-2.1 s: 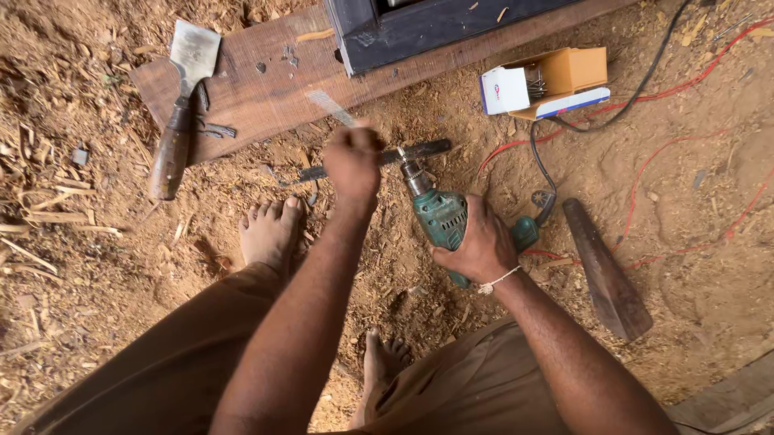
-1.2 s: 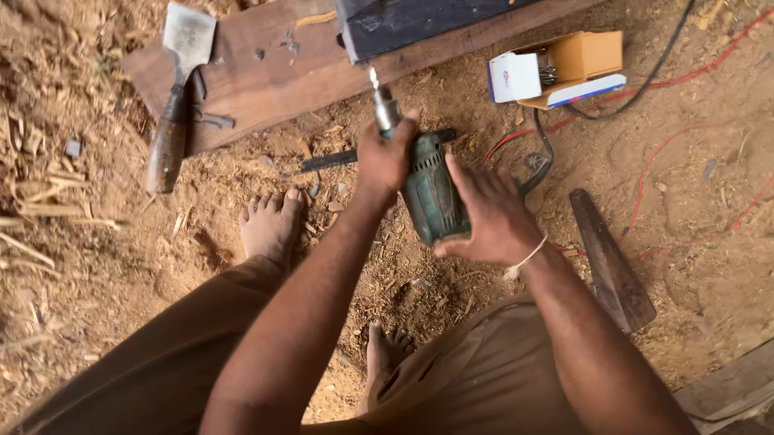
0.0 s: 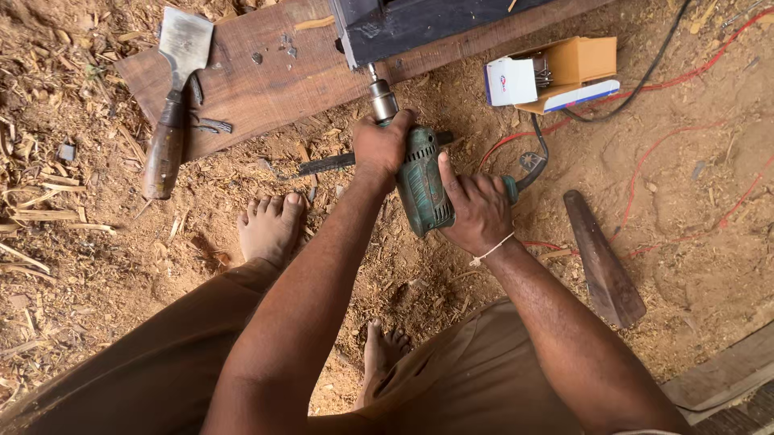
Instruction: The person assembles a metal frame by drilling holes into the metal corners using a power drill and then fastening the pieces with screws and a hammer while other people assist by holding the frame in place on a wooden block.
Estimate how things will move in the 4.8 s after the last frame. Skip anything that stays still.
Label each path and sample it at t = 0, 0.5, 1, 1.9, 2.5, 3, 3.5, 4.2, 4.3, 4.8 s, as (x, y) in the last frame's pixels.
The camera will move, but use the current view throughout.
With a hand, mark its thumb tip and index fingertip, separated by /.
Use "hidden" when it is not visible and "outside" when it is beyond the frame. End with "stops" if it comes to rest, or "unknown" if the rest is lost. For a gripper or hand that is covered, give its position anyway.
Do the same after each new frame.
green corded power drill: (422, 181) (419, 177) (458, 203) (443, 219) (443, 218) (446, 219) (447, 218) (446, 217) (447, 217) (442, 213)
long silver screw: hidden hidden (351, 116) (361, 89) (373, 80) (376, 83) (381, 84) stops
left hand: (412, 115)/(401, 123) (387, 105)/(396, 125) (381, 133)/(358, 113) (384, 98)/(390, 104) (394, 106)/(404, 114) (393, 111)/(408, 121) (398, 110)/(412, 121) (399, 114)/(414, 122) (399, 114)/(413, 122) (418, 126)/(420, 138)
right hand: (431, 212)/(450, 155) (437, 219)/(447, 164) (476, 253)/(493, 202) (469, 258)/(473, 217) (467, 260)/(472, 219) (474, 263)/(471, 220) (471, 260)/(473, 218) (466, 259)/(471, 218) stops

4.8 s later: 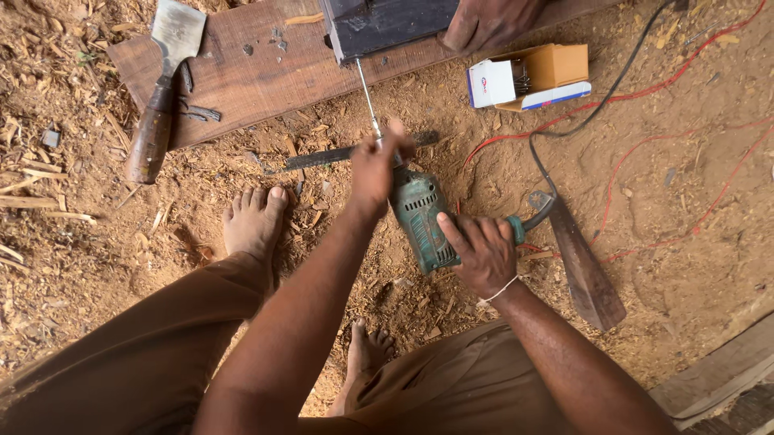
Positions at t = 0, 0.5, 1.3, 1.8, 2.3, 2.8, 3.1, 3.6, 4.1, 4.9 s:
green corded power drill: (422, 215) (422, 215) (410, 214) (409, 203) stops
long silver screw: (365, 88) (365, 88) (365, 88) (368, 77) (362, 71) (360, 78) (360, 84) (359, 86) (360, 89) hidden
left hand: (399, 128)/(401, 141) (415, 160)/(407, 157) (407, 159)/(399, 156) (406, 148)/(398, 143) (408, 155)/(394, 148) (412, 158)/(394, 156) (412, 160)/(393, 154) (412, 156)/(392, 152) stops
right hand: (445, 257)/(445, 218) (452, 254)/(458, 205) (434, 254)/(447, 217) (429, 246)/(443, 212) (432, 241)/(441, 207) (427, 243)/(442, 215) (433, 244)/(439, 203) (423, 247)/(444, 211) (426, 245)/(440, 202) (427, 248)/(442, 204)

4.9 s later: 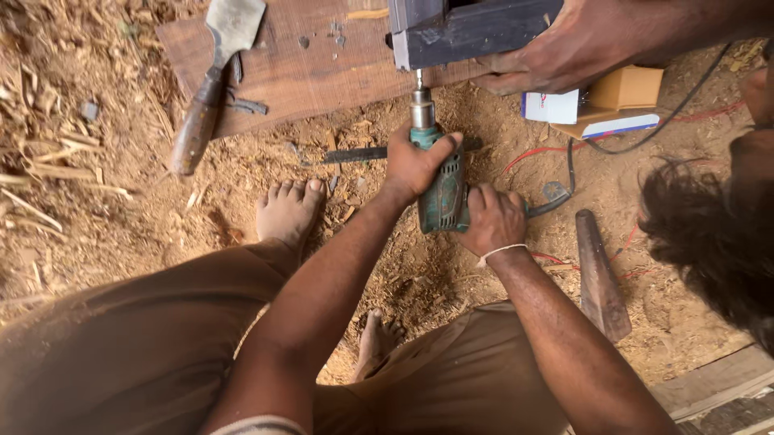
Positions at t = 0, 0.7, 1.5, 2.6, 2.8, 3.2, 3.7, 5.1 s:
green corded power drill: (441, 187) (443, 185) (441, 188) (440, 188) (442, 185) (441, 187) (445, 190) (477, 184)
left hand: (458, 138)/(436, 134) (454, 134)/(437, 133) (453, 134)/(439, 133) (453, 134)/(442, 128) (452, 135)/(441, 129) (449, 136)/(437, 131) (450, 138)/(439, 130) outside
right hand: (452, 233)/(475, 192) (453, 234)/(475, 201) (451, 241)/(475, 192) (458, 239)/(476, 194) (459, 237)/(476, 202) (461, 240)/(477, 194) (457, 243)/(481, 197) (517, 219)/(508, 193)

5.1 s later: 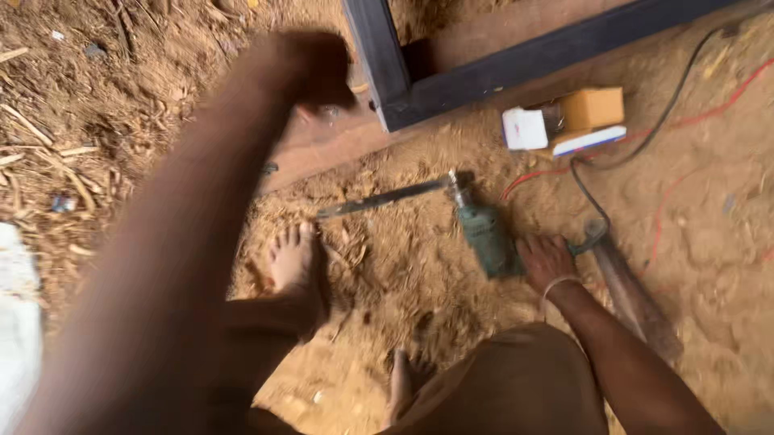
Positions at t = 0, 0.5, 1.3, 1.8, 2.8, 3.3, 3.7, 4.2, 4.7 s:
green corded power drill: (486, 236) (463, 195) stops
left hand: (355, 117)/(333, 113) (243, 378)/(205, 289) (285, 431)/(220, 359) (286, 434)/(221, 359) unknown
right hand: (529, 262)/(519, 238) (426, 259)/(428, 259) (387, 152)/(409, 81) (383, 228)/(377, 224) (430, 62)/(428, 46) (443, 76)/(430, 73) (434, 70)/(418, 63) stops

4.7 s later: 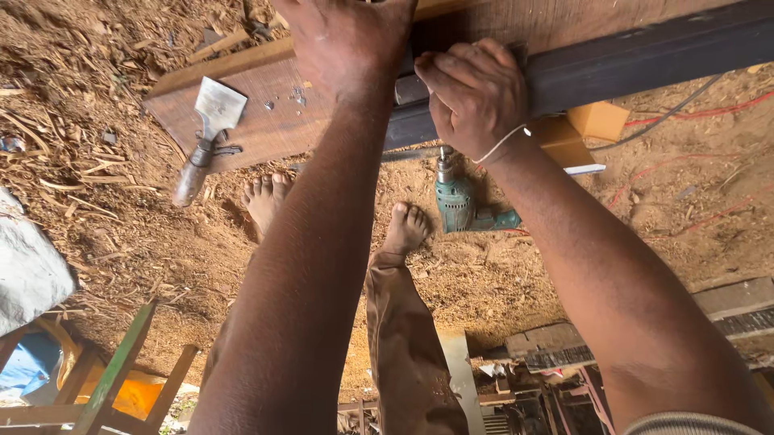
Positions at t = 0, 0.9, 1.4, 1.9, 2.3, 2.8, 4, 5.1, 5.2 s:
left hand: outside outside outside outside outside (395, 17)/outside (467, 121)/(459, 65) (480, 100)/(468, 49) (483, 93)/(463, 44)
right hand: (438, 75)/(422, 62) (431, 76)/(419, 64) (430, 75)/(418, 65) (427, 84)/(435, 56) (430, 150)/(444, 52) (440, 143)/(459, 54) (485, 64)/(492, 64) (475, 64)/(476, 42) (474, 66)/(477, 46)

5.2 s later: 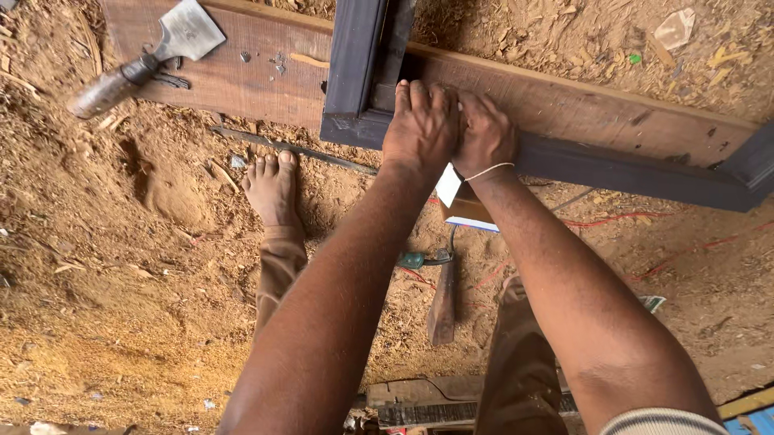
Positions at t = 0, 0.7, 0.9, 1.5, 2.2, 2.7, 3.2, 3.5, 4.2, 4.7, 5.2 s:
left hand: (445, 128)/(444, 85) (441, 138)/(446, 86) (439, 142)/(445, 88) (438, 144)/(448, 88) (440, 138)/(451, 82) (434, 138)/(448, 82) (441, 129)/(445, 78) (443, 132)/(445, 82) (439, 135)/(444, 82) stops
right hand: (447, 103)/(453, 90) (449, 105)/(455, 87) (448, 105)/(455, 88) (450, 101)/(457, 88) (453, 98)/(460, 88) (579, 45)/(560, 7) unknown

